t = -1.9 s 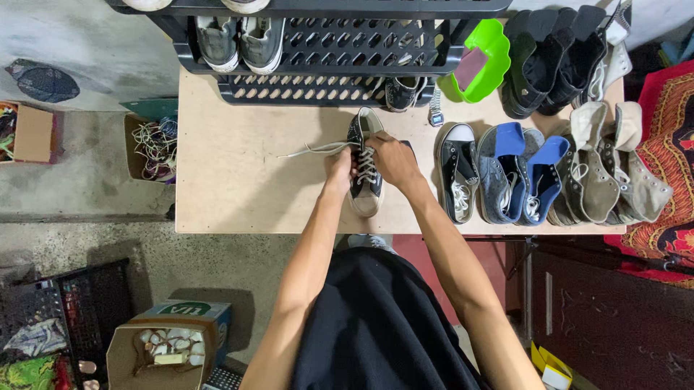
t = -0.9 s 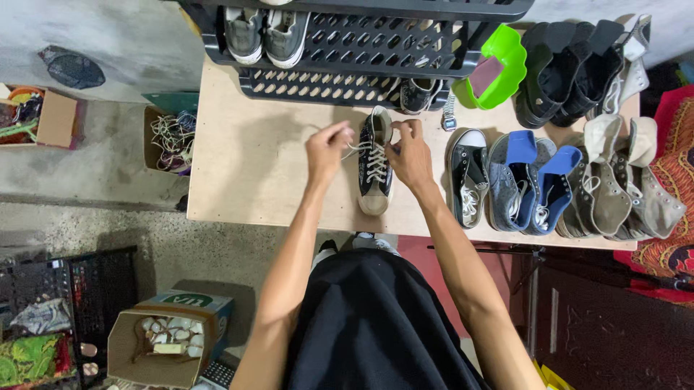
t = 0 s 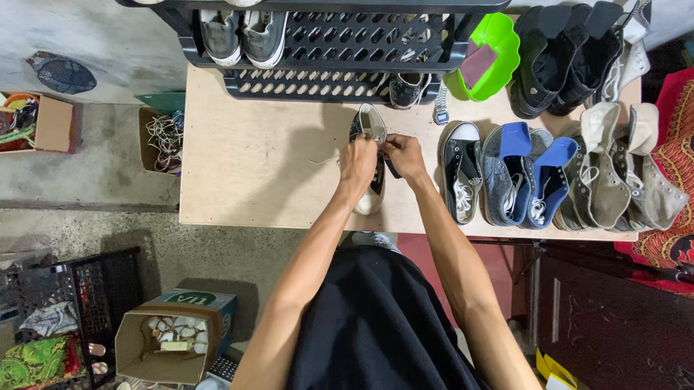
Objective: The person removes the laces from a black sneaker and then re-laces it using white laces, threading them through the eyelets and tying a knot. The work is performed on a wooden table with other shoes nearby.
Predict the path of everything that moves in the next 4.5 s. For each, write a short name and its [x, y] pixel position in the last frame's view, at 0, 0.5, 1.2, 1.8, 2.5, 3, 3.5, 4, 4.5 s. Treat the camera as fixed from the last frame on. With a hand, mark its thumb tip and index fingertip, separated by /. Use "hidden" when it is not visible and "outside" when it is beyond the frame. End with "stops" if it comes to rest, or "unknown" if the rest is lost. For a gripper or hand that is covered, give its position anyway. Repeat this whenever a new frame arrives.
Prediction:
off-white shoelace: [378, 146] [381, 150] [368, 153] [366, 157] [359, 166] [359, 164] [358, 152] [354, 159] [363, 160]
left hand: [364, 147]/[366, 147] [376, 141]/[375, 140] [347, 145]/[350, 144] [360, 139]/[349, 135] [348, 145]/[348, 135] [344, 142]/[347, 133] [299, 139]/[298, 138] [333, 130]/[335, 130] [355, 128]/[358, 119]
right hand: [383, 143]/[378, 142] [390, 140]/[383, 140] [437, 117]/[433, 119] [394, 132]/[387, 125] [362, 140]/[361, 136] [359, 147]/[359, 129] [376, 155]/[366, 132] [351, 154]/[349, 144] [366, 125]/[363, 141]

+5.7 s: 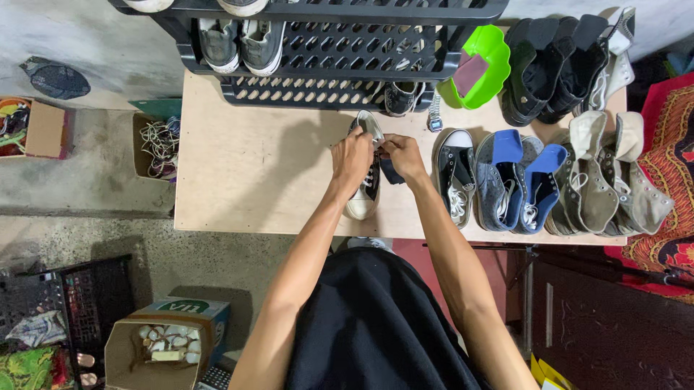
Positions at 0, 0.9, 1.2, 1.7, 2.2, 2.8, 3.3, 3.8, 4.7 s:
black sneaker with cream toe cap: [364, 166] [363, 167] [363, 170] [363, 170] [363, 170] [364, 172] [325, 183] [322, 158] [345, 146]
off-white shoelace: [370, 171] [372, 157] [365, 163] [350, 192] [354, 196] [341, 207] stops
left hand: [369, 142]/[368, 144] [352, 147]/[350, 135] [333, 145]/[336, 142] [331, 139]/[332, 141] [354, 150]/[353, 135] [356, 145]/[357, 150] [315, 171]/[320, 163] [338, 151]/[331, 149] [349, 150]/[345, 156]
right hand: [384, 142]/[377, 143] [427, 130]/[423, 130] [434, 121]/[430, 123] [410, 136]/[404, 130] [403, 143]/[401, 136] [405, 165]/[399, 153] [393, 177]/[394, 165] [340, 175]/[347, 157] [369, 163]/[365, 150]

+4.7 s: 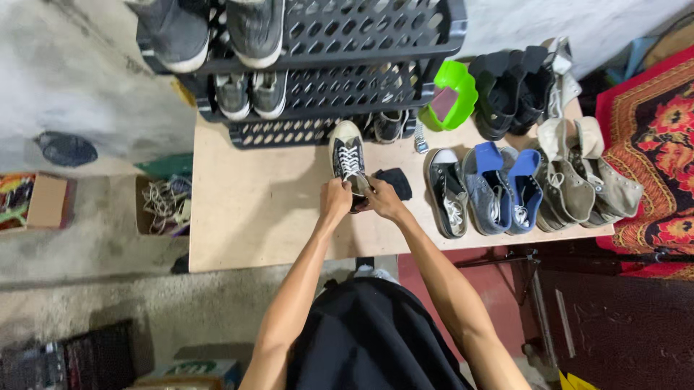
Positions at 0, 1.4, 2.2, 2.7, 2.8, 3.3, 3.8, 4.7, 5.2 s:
black sneaker with cream toe cap: [349, 165] [418, 54] [418, 54] [418, 54] [418, 54] [418, 54] [389, 108] [370, 130] [370, 130]
small black cloth: [395, 183] [388, 158] [403, 186] stops
black sneaker with white toe cap: [448, 193] [448, 193] [396, 145] [384, 156] [373, 160] [369, 184] [364, 215] [357, 213] [358, 209]
white shoelace: [453, 213] [453, 213] [453, 213] [453, 213] [453, 213] [453, 213] [453, 213] [392, 222] [360, 227]
left hand: [347, 180]/[343, 187] [378, 155]/[378, 150] [393, 162]/[394, 137] [369, 154]/[364, 137] [357, 163]/[355, 154] [367, 170]/[363, 159] [375, 158]/[372, 145] [346, 226]/[344, 209] [349, 219]/[342, 212]
right hand: [366, 189]/[361, 180] [407, 153]/[400, 151] [411, 158]/[411, 145] [394, 153]/[397, 151] [383, 159]/[385, 156] [392, 173]/[391, 165] [384, 159]/[384, 141] [360, 235]/[359, 223] [362, 230]/[361, 226]

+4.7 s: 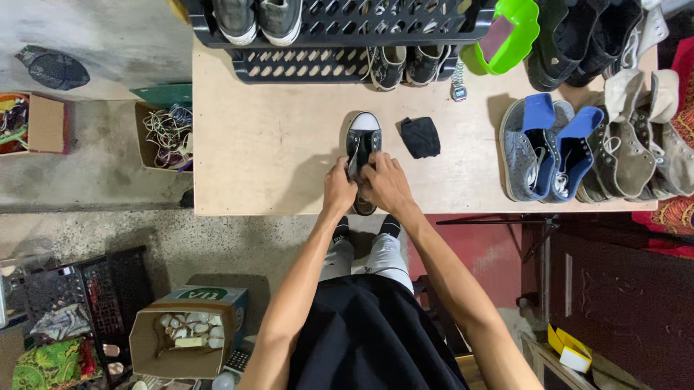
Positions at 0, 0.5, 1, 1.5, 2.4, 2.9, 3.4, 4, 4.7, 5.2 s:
white shoelace: [403, 168] [370, 210] [446, 188] [426, 176] [424, 177] [396, 206] [435, 233] [491, 257] [486, 233] [480, 212]
left hand: [351, 177]/[349, 157] [355, 168]/[348, 160] [348, 152]/[354, 142] [387, 156]/[393, 157] [355, 122]/[355, 108] [295, 129]/[295, 122] [338, 151]/[342, 150] [373, 164]/[374, 166] [364, 176]/[363, 169] [369, 183]/[375, 175]
right hand: [365, 188]/[365, 175] [367, 183]/[367, 178] [434, 156]/[423, 159] [414, 162]/[406, 167] [449, 149]/[435, 148] [424, 176]/[428, 173] [414, 169]/[422, 138] [381, 163]/[377, 159] [486, 139]/[482, 139] [388, 183]/[387, 179]

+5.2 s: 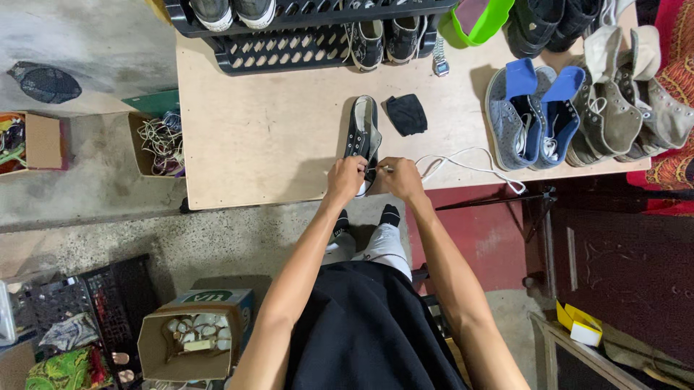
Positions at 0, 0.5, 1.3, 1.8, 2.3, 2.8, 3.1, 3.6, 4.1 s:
white shoelace: [455, 164] [454, 164] [454, 164] [457, 165] [449, 165] [434, 164] [429, 163] [355, 171] [374, 169]
left hand: [361, 171]/[367, 163] [361, 167]/[364, 159] [346, 172]/[346, 165] [345, 175]/[346, 164] [325, 170]/[330, 165] [321, 169]/[318, 149] [341, 171]/[345, 168] [283, 160]/[270, 146] [333, 157]/[323, 152]
right hand: [380, 169]/[379, 166] [374, 168]/[378, 160] [359, 173]/[358, 169] [355, 171]/[354, 167] [362, 181]/[360, 163] [369, 184]/[364, 166] [374, 174]/[365, 168] [384, 165]/[377, 153] [402, 160]/[406, 156]

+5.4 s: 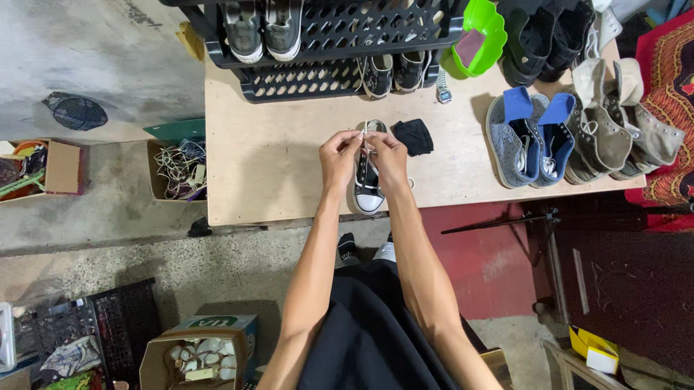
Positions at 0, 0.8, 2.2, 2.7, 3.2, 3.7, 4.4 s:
white shoelace: [365, 154] [364, 159] [369, 158] [370, 162] [379, 151] [376, 166] [376, 161]
left hand: [359, 136]/[361, 132] [359, 142]/[359, 137] [342, 127]/[352, 126] [370, 145]/[379, 152] [372, 148]/[378, 160] [364, 143]/[371, 154] [367, 148]/[376, 155]
right hand: [372, 138]/[367, 134] [371, 139]/[365, 137] [369, 143]/[361, 146] [372, 136]/[362, 136] [386, 108]/[377, 109] [381, 131]/[378, 148] [375, 129]/[372, 133]

